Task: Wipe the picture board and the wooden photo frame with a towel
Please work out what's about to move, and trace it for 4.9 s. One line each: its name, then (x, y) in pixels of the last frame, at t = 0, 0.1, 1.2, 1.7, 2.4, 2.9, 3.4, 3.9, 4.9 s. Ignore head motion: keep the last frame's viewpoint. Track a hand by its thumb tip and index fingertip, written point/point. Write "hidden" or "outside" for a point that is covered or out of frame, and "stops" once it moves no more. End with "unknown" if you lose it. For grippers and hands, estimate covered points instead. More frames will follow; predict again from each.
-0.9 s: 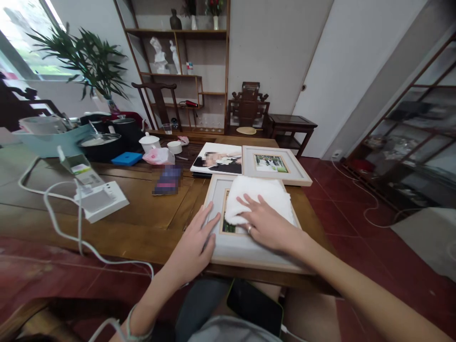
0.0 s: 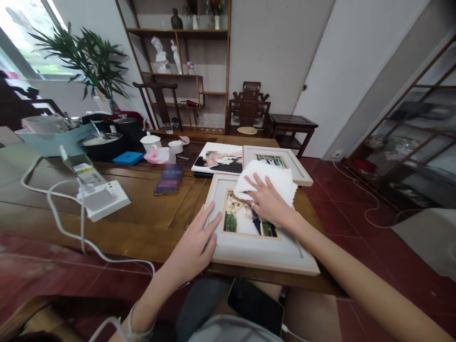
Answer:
white fluffy towel: (266, 184) (262, 187) (259, 188) (260, 249) (244, 195) (261, 241) (274, 194) (282, 195) (278, 187)
left hand: (216, 235)/(224, 215) (216, 235)/(223, 215) (212, 234)/(222, 214) (212, 233)/(221, 214) (217, 230)/(214, 202) (221, 234)/(215, 205) (220, 236)/(222, 215) stops
right hand: (251, 202)/(241, 194) (247, 205)/(237, 200) (251, 208)/(236, 199) (260, 292)/(232, 286) (241, 218)/(223, 212) (281, 276)/(247, 286) (288, 214)/(266, 214) (282, 218)/(264, 213) (262, 201)/(255, 196)

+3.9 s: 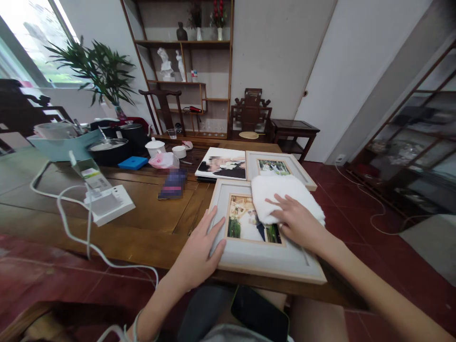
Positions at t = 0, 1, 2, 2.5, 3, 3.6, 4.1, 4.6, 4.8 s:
white fluffy towel: (286, 200) (282, 192) (277, 189) (273, 256) (269, 193) (265, 253) (269, 202) (268, 247) (278, 262)
right hand: (286, 223)/(268, 219) (266, 206)/(259, 201) (258, 201)/(254, 194) (259, 297)/(239, 285) (256, 208)/(246, 201) (271, 292)/(245, 291) (252, 217)/(242, 207) (274, 284)/(244, 284) (298, 306)/(261, 309)

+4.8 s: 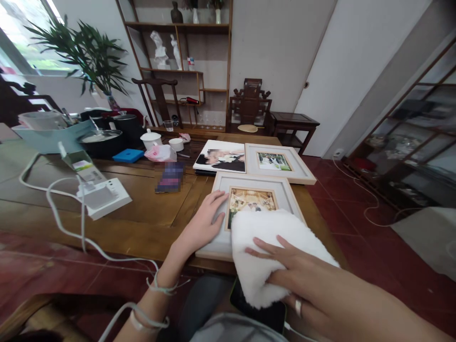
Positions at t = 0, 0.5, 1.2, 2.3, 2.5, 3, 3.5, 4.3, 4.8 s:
white fluffy towel: (278, 255) (279, 183) (297, 183) (287, 213) (284, 190) (285, 227) (277, 203) (267, 246) (250, 201)
left hand: (224, 211)/(229, 196) (224, 210)/(231, 198) (226, 211)/(232, 200) (228, 211)/(232, 200) (228, 211)/(233, 199) (228, 211)/(232, 197) (228, 211)/(233, 198) (225, 210)/(232, 199) (222, 202)/(222, 184)
right hand: (297, 297)/(260, 300) (270, 193)/(257, 183) (301, 195)/(279, 191) (262, 231)/(257, 221) (263, 197)/(260, 189) (258, 253)/(254, 250) (257, 222)/(249, 214) (251, 269)/(238, 264) (240, 222)/(227, 219)

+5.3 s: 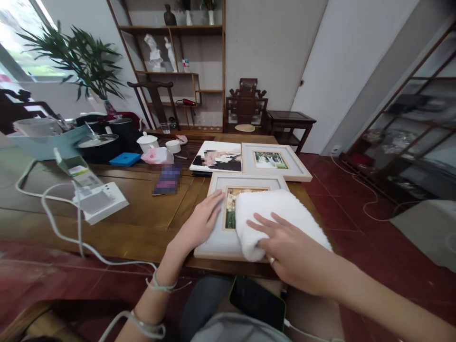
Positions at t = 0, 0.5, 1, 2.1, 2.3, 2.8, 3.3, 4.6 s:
white fluffy towel: (279, 225) (288, 188) (290, 209) (278, 219) (274, 253) (273, 178) (270, 248) (265, 239)
right hand: (275, 258)/(258, 255) (282, 208)/(273, 206) (286, 233)/(268, 231) (266, 245)/(252, 243) (267, 291)/(245, 292) (258, 188)/(253, 184) (260, 284)/(246, 283) (252, 262)/(237, 256)

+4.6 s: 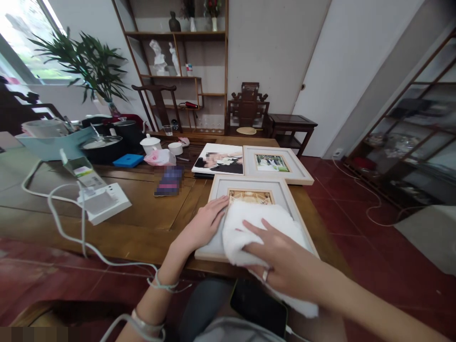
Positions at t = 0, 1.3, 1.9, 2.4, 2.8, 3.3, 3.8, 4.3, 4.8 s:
white fluffy towel: (266, 242) (265, 209) (279, 234) (294, 207) (245, 181) (302, 176) (290, 209) (288, 218) (283, 198)
left hand: (226, 212)/(233, 202) (226, 204)/(232, 192) (230, 208)/(234, 197) stops
right hand: (254, 265)/(238, 259) (247, 221)/(237, 215) (268, 264)/(249, 265) (283, 217)/(272, 210) (247, 195)/(232, 196) (304, 191)/(283, 188) (282, 232)/(269, 228) (271, 237)/(260, 230) (265, 215)/(258, 214)

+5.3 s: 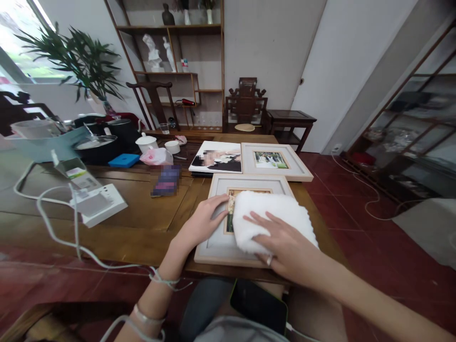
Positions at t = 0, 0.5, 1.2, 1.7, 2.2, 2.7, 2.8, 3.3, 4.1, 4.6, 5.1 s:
white fluffy towel: (274, 223) (271, 190) (275, 202) (270, 218) (269, 217) (265, 200) (270, 222) (267, 208) (270, 229) (291, 197) (245, 193)
left hand: (229, 211)/(233, 199) (228, 211)/(232, 198) (228, 209)/(231, 197) (225, 210)/(229, 197) (225, 209)/(230, 197) (226, 209)/(231, 199) (226, 209)/(231, 199) (225, 208)/(231, 198) (224, 204)/(231, 195) (225, 206)/(232, 199) (227, 207)/(219, 181)
right hand: (262, 254)/(246, 244) (259, 208)/(247, 205) (261, 221)/(251, 212) (264, 244)/(246, 245) (258, 240)/(244, 231) (257, 222)/(241, 220) (266, 247)/(245, 252) (261, 232)/(243, 227) (268, 263)/(249, 264) (283, 215)/(269, 211) (238, 215)/(221, 211)

